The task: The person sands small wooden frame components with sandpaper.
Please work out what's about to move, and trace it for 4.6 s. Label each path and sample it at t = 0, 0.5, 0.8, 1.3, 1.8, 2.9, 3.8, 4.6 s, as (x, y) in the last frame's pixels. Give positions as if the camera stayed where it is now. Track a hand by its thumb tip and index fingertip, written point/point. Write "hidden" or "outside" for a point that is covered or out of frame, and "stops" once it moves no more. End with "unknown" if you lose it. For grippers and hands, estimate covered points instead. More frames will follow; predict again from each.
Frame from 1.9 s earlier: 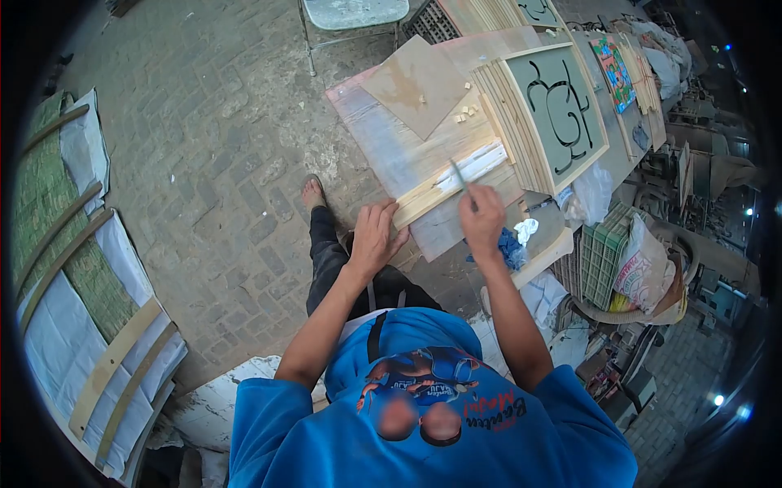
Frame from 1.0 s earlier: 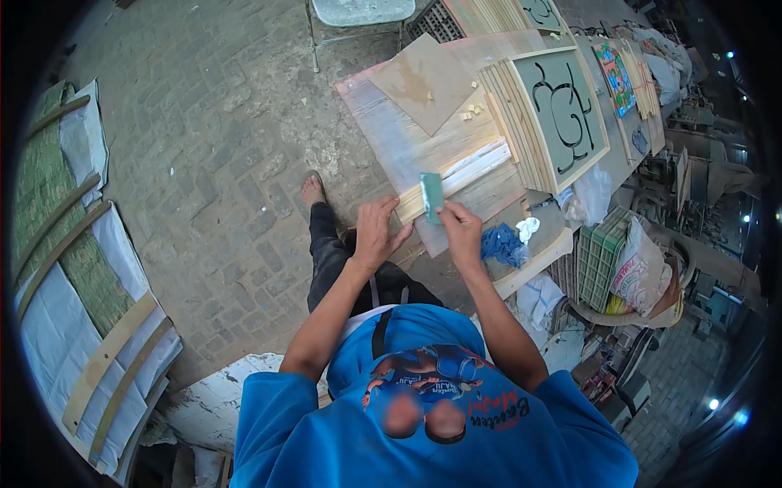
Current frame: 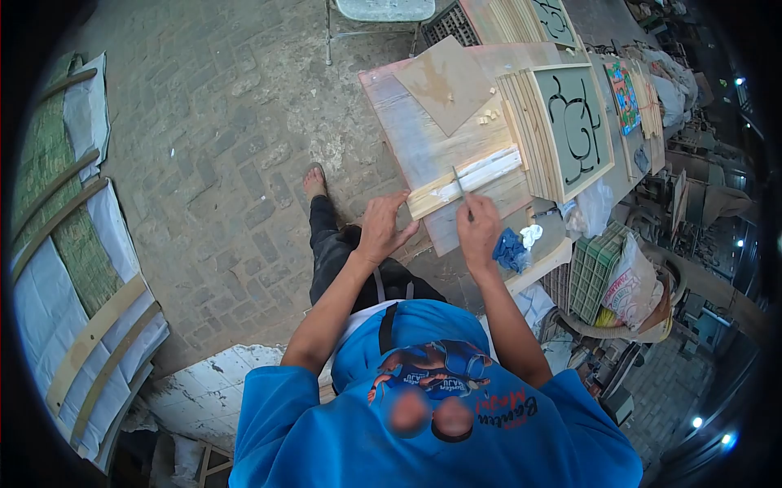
green plastic spreader card: (461, 184) (465, 206) (524, 251) (544, 330) (540, 315) (482, 324) (485, 317) (494, 302)
small white glue bag: (530, 234) (530, 234) (530, 234) (538, 232) (500, 198) (441, 194) (423, 197) (410, 191)
left hand: (413, 221)/(407, 194) (416, 226)/(404, 192) (471, 236)/(468, 233) (534, 236)/(541, 224) (515, 217)/(508, 198) (451, 207)/(443, 196) (434, 207)/(429, 202) (427, 199)/(415, 193)
right hand: (466, 204)/(467, 192) (475, 219)/(470, 214) (520, 263)/(520, 259) (541, 335)/(541, 334) (536, 322)/(535, 318) (478, 330)/(476, 328) (481, 322)/(481, 319) (490, 309)/(489, 307)

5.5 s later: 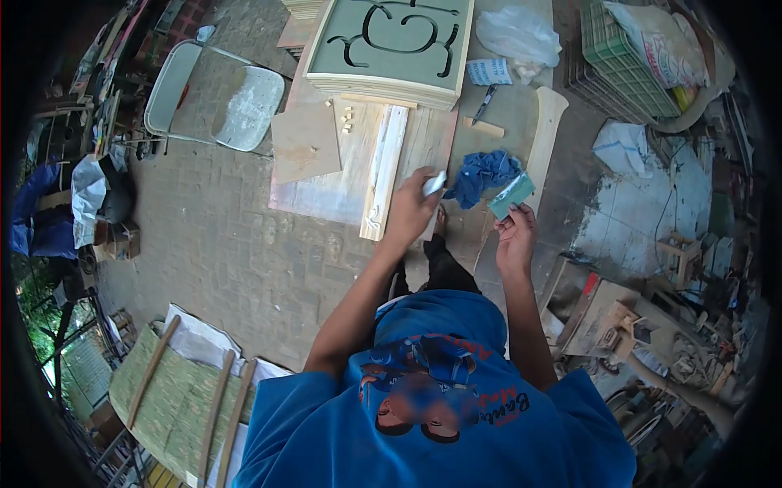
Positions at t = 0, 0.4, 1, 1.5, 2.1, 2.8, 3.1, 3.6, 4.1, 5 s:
green plastic spreader card: (512, 195) (528, 170) (368, 206) (357, 221) (355, 252) (359, 235) (371, 230) (351, 219) (346, 219) (352, 196)
small white glue bag: (434, 184) (478, 153) (449, 147) stops
left hand: (433, 193)/(431, 170) (482, 167)/(470, 146) (383, 253)/(351, 240) (376, 248)/(351, 238) stops
right hand: (513, 208)/(515, 203) (530, 181)/(533, 177) (383, 210)/(374, 203) (374, 227)/(361, 220) (369, 256)/(358, 250) (375, 240)/(365, 235) (383, 238)/(377, 230) (366, 223)/(358, 218) (365, 223)/(353, 219) (367, 201)/(357, 196)

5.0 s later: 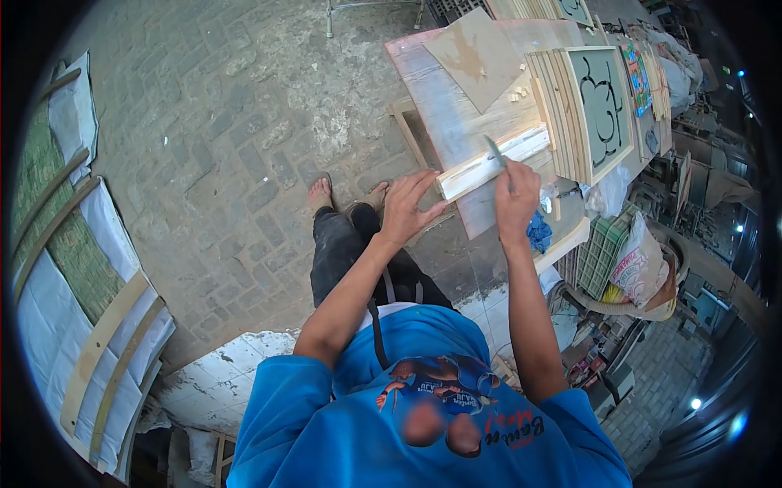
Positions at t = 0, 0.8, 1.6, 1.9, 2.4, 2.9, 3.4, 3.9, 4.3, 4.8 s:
green plastic spreader card: (496, 152) (431, 186) (460, 157) (489, 168) (477, 187) (449, 200) (474, 179) (499, 208) (524, 188) (460, 27)
left hand: (442, 205)/(436, 174) (441, 206)/(434, 175) (443, 206)/(437, 173) (445, 205)/(436, 173) (445, 205)/(438, 172) (443, 204)/(438, 173) (444, 203)/(437, 171) (408, 201)/(404, 184) (246, 242)/(251, 256) (171, 220)/(173, 224)
right hand: (505, 172)/(503, 159) (450, 205)/(444, 189) (481, 177)/(476, 164) (503, 187)/(502, 174) (479, 212)/(484, 197) (453, 226)/(455, 211) (483, 202)/(483, 191) (504, 218)/(503, 212) (530, 201)/(528, 196) (465, 32)/(460, 32)

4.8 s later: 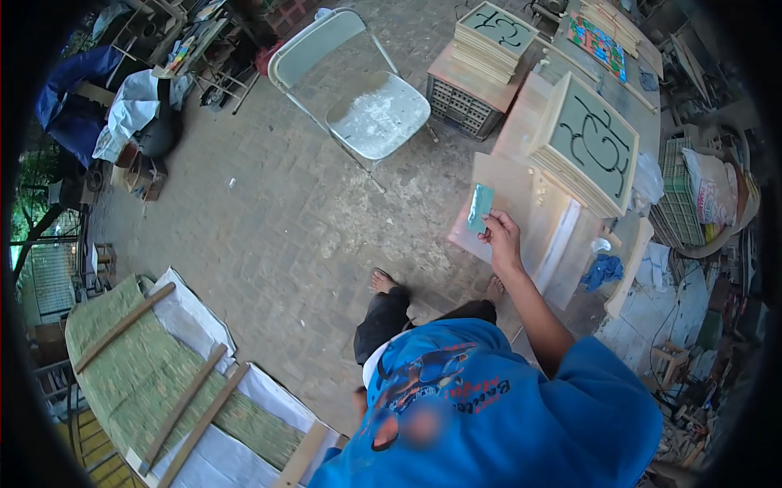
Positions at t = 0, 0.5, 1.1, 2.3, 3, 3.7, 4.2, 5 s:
green plastic spreader card: (479, 209) (480, 185) (523, 226) (513, 231) (513, 231) hidden hidden hidden
white metal folding chair: (359, 104) (359, 104) (359, 104) (357, 98) (292, 134) hidden hidden outside
left hand: (356, 386)/(359, 387) (250, 243)/(253, 239) (314, 124)/(314, 125) (300, 49)/(290, 46) (242, 134)/(238, 139) (290, 39)/(287, 41) outside outside
right hand: (484, 217)/(481, 213) (482, 195)/(481, 191) (519, 232)/(522, 231) (611, 216)/(598, 228) (571, 63)/(565, 64) (454, 23)/(454, 31) (441, 6)/(440, 13) outside

